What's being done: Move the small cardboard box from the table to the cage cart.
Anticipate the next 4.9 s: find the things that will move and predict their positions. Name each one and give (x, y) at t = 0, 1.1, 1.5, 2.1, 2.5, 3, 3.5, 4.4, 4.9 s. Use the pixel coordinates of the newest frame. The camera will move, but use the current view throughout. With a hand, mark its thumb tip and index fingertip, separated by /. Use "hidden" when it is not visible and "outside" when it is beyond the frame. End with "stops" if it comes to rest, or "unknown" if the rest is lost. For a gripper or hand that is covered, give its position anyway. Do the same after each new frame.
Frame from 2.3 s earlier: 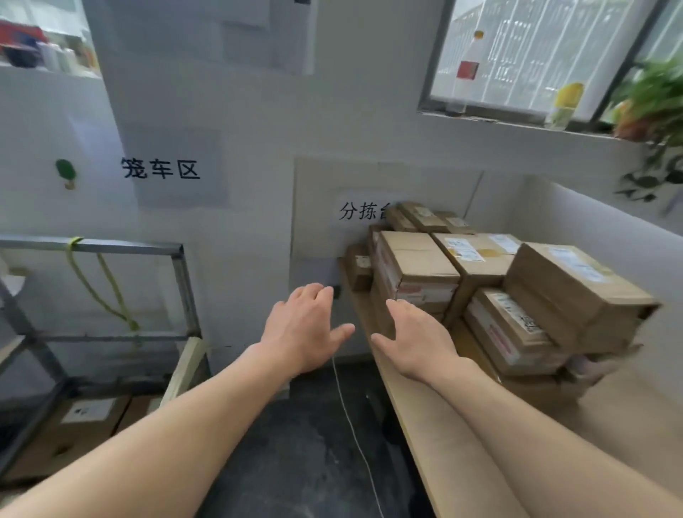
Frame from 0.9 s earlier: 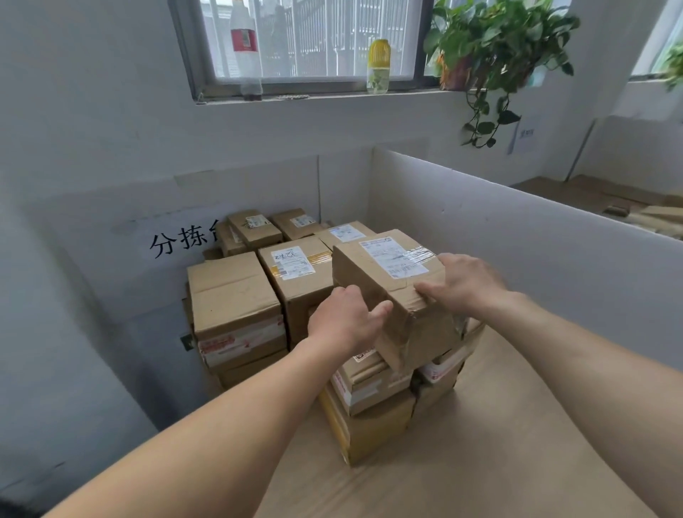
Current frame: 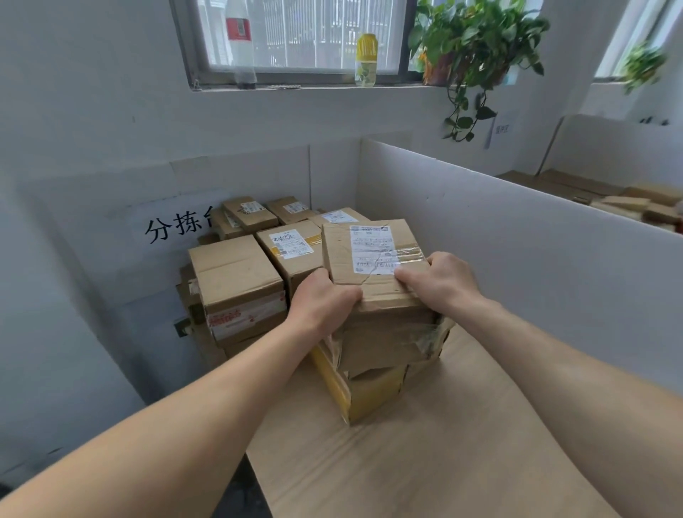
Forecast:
large worn cardboard box with white shipping label: (381, 288) (280, 504) (307, 492) (214, 490) outside outside outside outside outside
left hand: (358, 288)/(350, 272) outside outside/(267, 507) outside outside unknown
right hand: (397, 268)/(418, 274) (302, 503)/(326, 487) (326, 507)/(340, 485) (224, 502)/(252, 467) outside outside outside outside outside

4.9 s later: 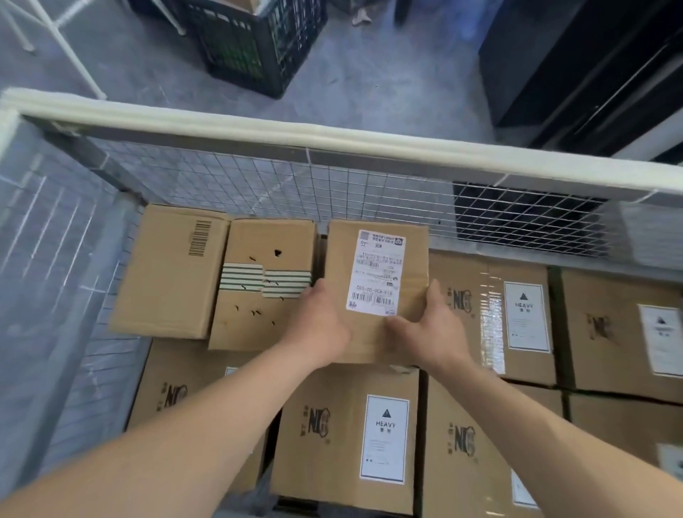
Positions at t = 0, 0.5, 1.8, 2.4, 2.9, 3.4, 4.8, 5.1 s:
left hand: (340, 326)/(335, 297) (347, 338)/(333, 292) unknown
right hand: (388, 315)/(418, 291) (419, 344)/(449, 305) unknown

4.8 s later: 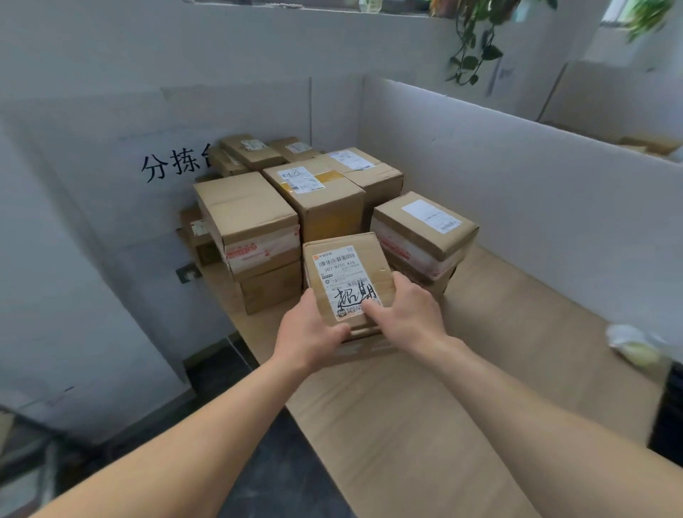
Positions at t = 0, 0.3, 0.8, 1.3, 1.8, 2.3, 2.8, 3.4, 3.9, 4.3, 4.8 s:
small cardboard box with black handwriting on label: (349, 294) (326, 370) (324, 416) (299, 406) (65, 445) outside outside outside outside outside outside
left hand: (348, 327)/(332, 297) (315, 421)/(301, 381) (317, 468)/(302, 429) (291, 436)/(262, 419) (31, 502)/outside outside outside unknown
right hand: (364, 299)/(381, 287) (335, 385)/(358, 363) (338, 440)/(355, 414) (308, 416)/(322, 391) (48, 472)/(91, 416) outside outside outside outside outside outside

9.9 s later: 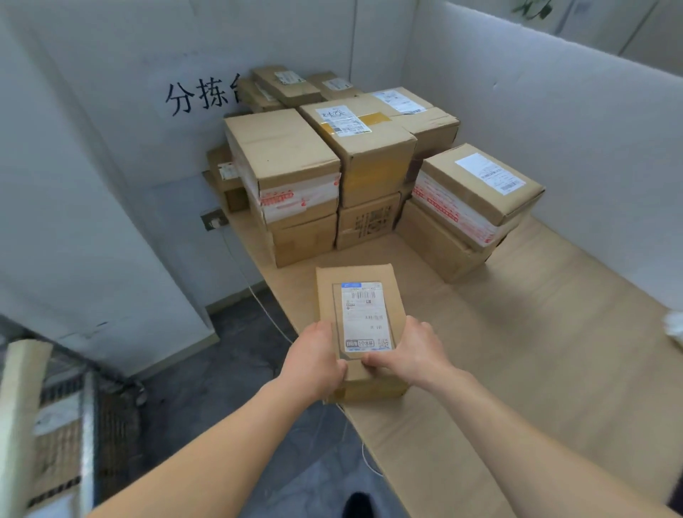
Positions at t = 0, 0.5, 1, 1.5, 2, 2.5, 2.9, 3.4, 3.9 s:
yellow-taped cardboard box with blue-marked label: (361, 326) (350, 338) (308, 330) (88, 352) outside outside outside outside outside
left hand: (339, 357)/(335, 338) (336, 360)/(317, 333) (296, 344)/(266, 324) (76, 378)/(18, 365) outside outside outside outside outside
right hand: (359, 357)/(388, 329) (368, 344)/(382, 335) (319, 332)/(333, 319) (99, 353)/(131, 323) outside outside outside outside outside

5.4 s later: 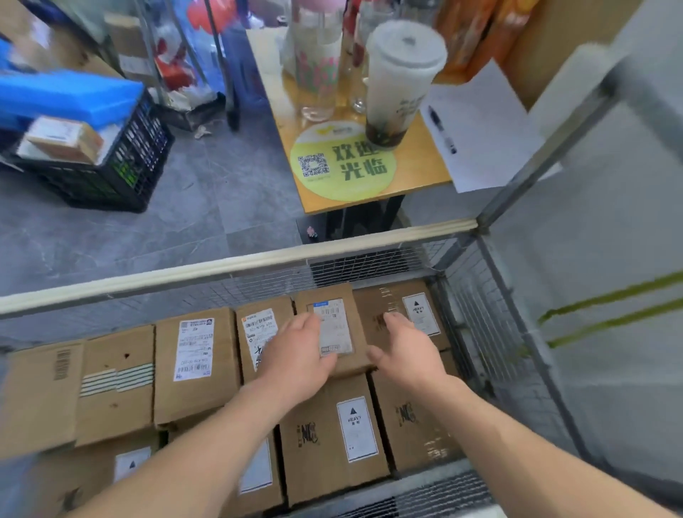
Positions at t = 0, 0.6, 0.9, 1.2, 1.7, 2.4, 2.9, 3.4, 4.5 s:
left hand: (333, 348)/(318, 309) (620, 460)/(580, 332) outside unknown
right hand: (366, 345)/(384, 317) (657, 495)/outside outside unknown

